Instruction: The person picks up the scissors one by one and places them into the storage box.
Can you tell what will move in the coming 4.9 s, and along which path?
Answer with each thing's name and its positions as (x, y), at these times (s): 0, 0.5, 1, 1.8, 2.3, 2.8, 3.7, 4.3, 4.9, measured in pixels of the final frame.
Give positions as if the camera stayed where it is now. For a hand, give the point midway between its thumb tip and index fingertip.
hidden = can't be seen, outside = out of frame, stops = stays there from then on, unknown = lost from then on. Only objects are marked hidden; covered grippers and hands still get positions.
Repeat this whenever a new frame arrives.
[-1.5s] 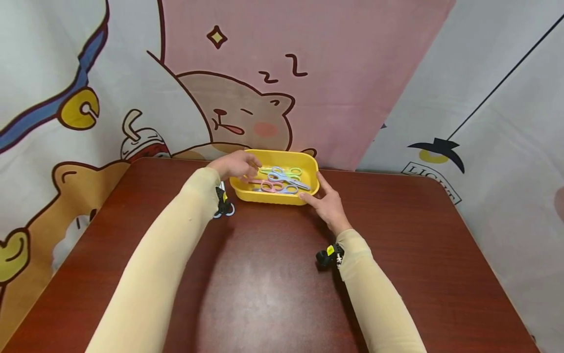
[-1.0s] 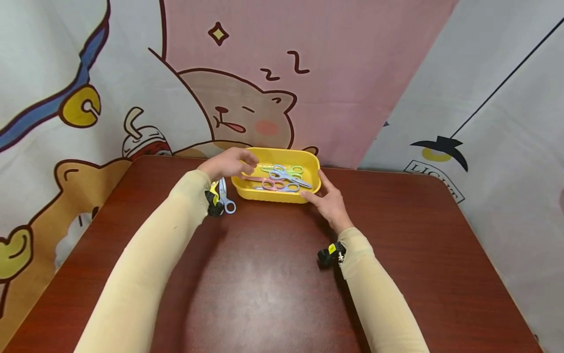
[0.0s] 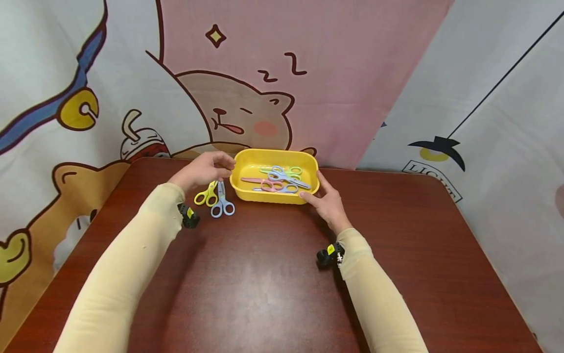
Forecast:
left hand: (239, 169) (229, 173) (220, 178) (214, 184) (212, 189) (214, 194) stops

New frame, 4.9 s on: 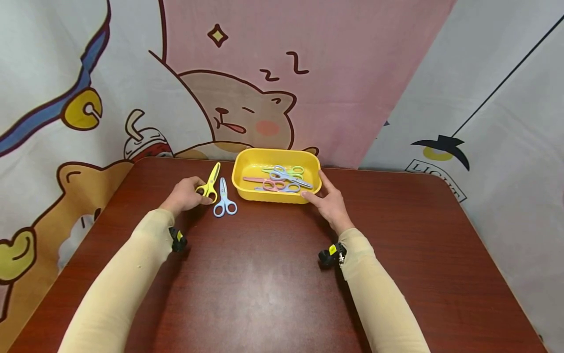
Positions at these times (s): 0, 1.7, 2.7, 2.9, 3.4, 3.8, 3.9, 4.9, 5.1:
yellow scissors: (210, 184) (205, 182) (205, 176) (205, 175) (207, 173) (210, 170) (210, 169) (220, 164) (221, 164)
left hand: (213, 195) (207, 186) (206, 180) (206, 179) (207, 176) (210, 171) (210, 171) (219, 167) (220, 166)

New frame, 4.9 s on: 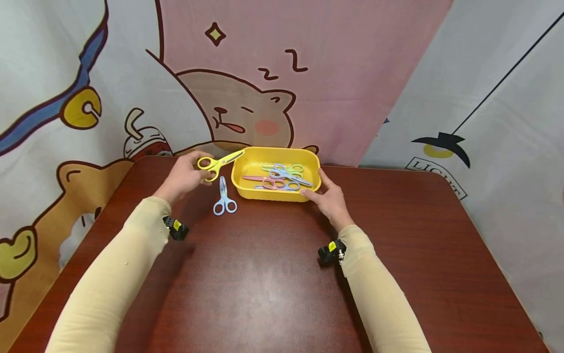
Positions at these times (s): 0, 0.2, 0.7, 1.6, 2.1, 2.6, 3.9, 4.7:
yellow scissors: (219, 163) (220, 163) (225, 161) (238, 156) (246, 155) (253, 153) (263, 157) (266, 163)
left hand: (219, 166) (219, 165) (224, 162) (235, 157) (243, 154) (250, 152) (260, 152) (261, 158)

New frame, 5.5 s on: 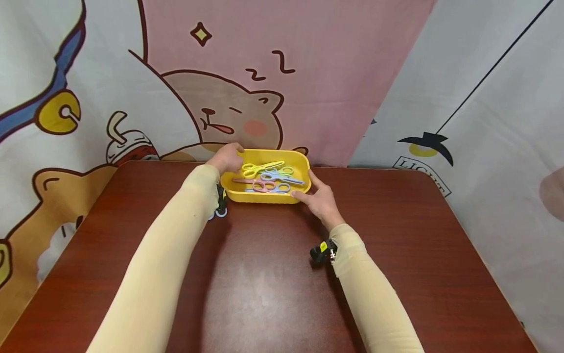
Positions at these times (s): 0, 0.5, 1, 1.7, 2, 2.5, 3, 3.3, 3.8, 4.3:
left hand: (246, 158) (245, 157) (241, 158) (226, 163) (221, 168) (214, 177) (211, 180) (210, 184) (210, 190) (214, 195)

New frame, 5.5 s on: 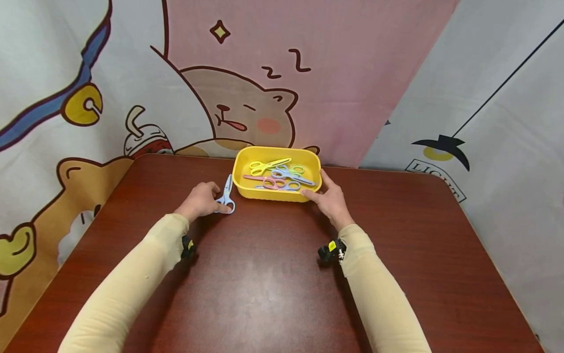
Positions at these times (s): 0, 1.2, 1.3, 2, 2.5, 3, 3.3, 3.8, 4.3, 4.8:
light blue scissors: (227, 195) (219, 193) (219, 192) (217, 189) (216, 185) (217, 180) (219, 176) (227, 169) (234, 165) (241, 160)
left hand: (231, 201) (224, 207) (223, 205) (218, 201) (217, 196) (217, 187) (220, 183) (226, 174) (232, 166) (239, 161)

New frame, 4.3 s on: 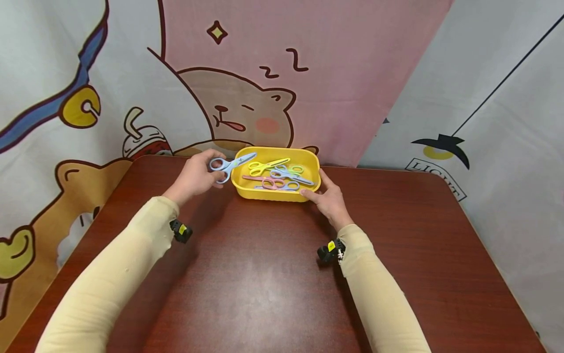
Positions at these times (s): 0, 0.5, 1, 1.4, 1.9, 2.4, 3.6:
light blue scissors: (232, 166) (239, 161) (247, 157) (254, 155) (259, 156) (262, 158) hidden
left hand: (231, 167) (238, 162) (245, 157) (251, 154) (257, 155) (261, 157) unknown

